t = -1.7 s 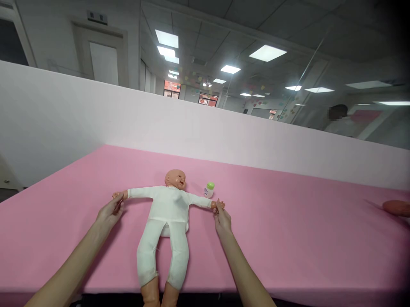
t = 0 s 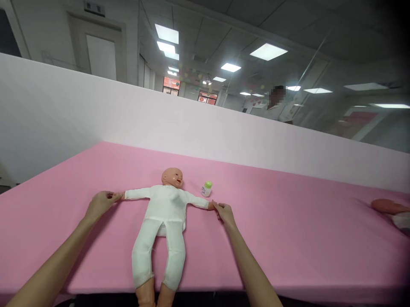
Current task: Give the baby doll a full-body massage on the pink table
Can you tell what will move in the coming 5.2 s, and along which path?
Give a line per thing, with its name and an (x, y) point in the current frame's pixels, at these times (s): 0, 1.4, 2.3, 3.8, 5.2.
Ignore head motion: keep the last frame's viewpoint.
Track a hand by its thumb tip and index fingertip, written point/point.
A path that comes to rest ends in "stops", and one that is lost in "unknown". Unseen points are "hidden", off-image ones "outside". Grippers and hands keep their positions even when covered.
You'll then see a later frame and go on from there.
left hand: (123, 193)/(116, 199) (177, 177)/(189, 176) (167, 185)/(174, 182) (152, 200)/(147, 190) (138, 198)/(133, 188)
right hand: (213, 200)/(216, 207) (175, 182)/(178, 171) (173, 192)/(178, 179) (186, 203)/(190, 196) (201, 203)/(203, 196)

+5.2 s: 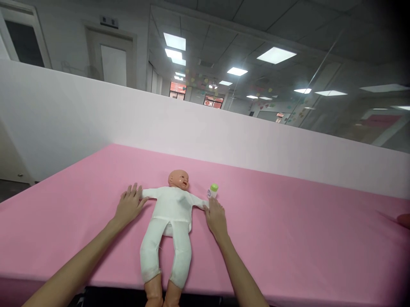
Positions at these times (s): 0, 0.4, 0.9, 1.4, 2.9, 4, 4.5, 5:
left hand: (146, 198)/(141, 189) (130, 200)/(126, 201) (147, 171)/(144, 170) (168, 175)/(162, 177) (167, 170)/(164, 169) (146, 216)/(150, 212) (158, 183)/(158, 180) (164, 177)/(159, 179)
right hand: (207, 205)/(209, 199) (214, 205)/(219, 206) (208, 179)/(207, 181) (192, 179)/(191, 181) (197, 174)/(196, 179) (196, 218)/(192, 216) (198, 184)/(196, 182) (191, 180)/(194, 187)

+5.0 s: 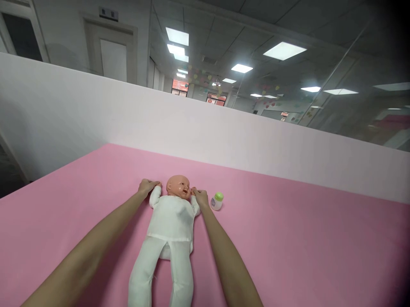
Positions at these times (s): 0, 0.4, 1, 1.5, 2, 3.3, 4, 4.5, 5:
left hand: (162, 183)/(157, 185) (154, 179)/(153, 177) (139, 244)/(145, 238) (164, 176)/(162, 181) (161, 179)/(159, 184) (164, 180)/(156, 185) (143, 211)/(147, 205) (137, 214)/(139, 208) (124, 202)/(118, 209)
right hand: (193, 186)/(196, 195) (197, 186)/(196, 189) (199, 247)/(195, 242) (197, 182)/(196, 189) (195, 185)/(194, 191) (193, 187)/(194, 195) (202, 210)/(200, 206) (211, 226)/(210, 219) (223, 217)/(225, 223)

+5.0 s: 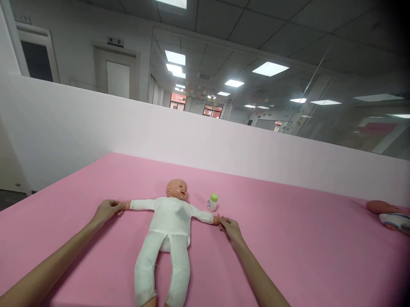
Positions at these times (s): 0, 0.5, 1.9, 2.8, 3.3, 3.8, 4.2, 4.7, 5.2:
left hand: (128, 203)/(123, 211) (163, 192)/(162, 186) unknown
right hand: (217, 216)/(219, 222) (223, 206)/(222, 202) (163, 205)/(170, 183) (143, 239)/(165, 200) (168, 235)/(172, 214) (174, 212)/(179, 201) (182, 221)/(187, 210) (169, 221)/(167, 204) (182, 213)/(187, 204)

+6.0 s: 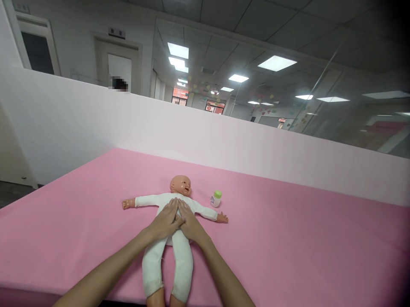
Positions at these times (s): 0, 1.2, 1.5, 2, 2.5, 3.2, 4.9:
left hand: (185, 217)/(180, 200) (188, 223)/(182, 204) (180, 208)/(176, 195) (168, 223)/(164, 208) (183, 213)/(179, 199) (163, 206)/(161, 197) unknown
right hand: (175, 215)/(175, 199) (177, 217)/(177, 202) (181, 209)/(185, 198) (187, 225)/(186, 211) (176, 213)/(176, 200) (198, 213)/(198, 205) (221, 208)/(222, 217)

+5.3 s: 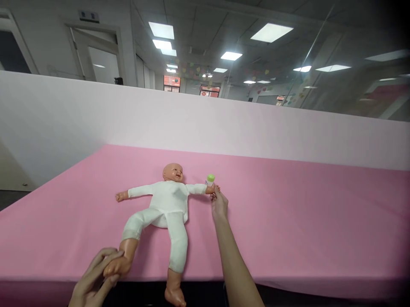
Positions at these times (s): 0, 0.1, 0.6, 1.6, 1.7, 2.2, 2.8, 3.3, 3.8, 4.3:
left hand: (117, 267)/(120, 254) (119, 256)/(122, 246) (154, 213)/(159, 209) (125, 239)/(129, 234) (138, 226)/(142, 222) (135, 226)/(140, 220) (111, 265)/(118, 253) (153, 212)/(158, 209) (111, 273)/(120, 262) (132, 230)/(137, 222)
right hand: (214, 185)/(211, 188) (210, 183)/(206, 185) (172, 186)/(170, 188) (202, 175)/(201, 179) (190, 175)/(190, 181) (197, 175)/(197, 180) (211, 181)/(212, 185) (179, 181)/(179, 190) (212, 186)/(214, 191) (193, 176)/(193, 180)

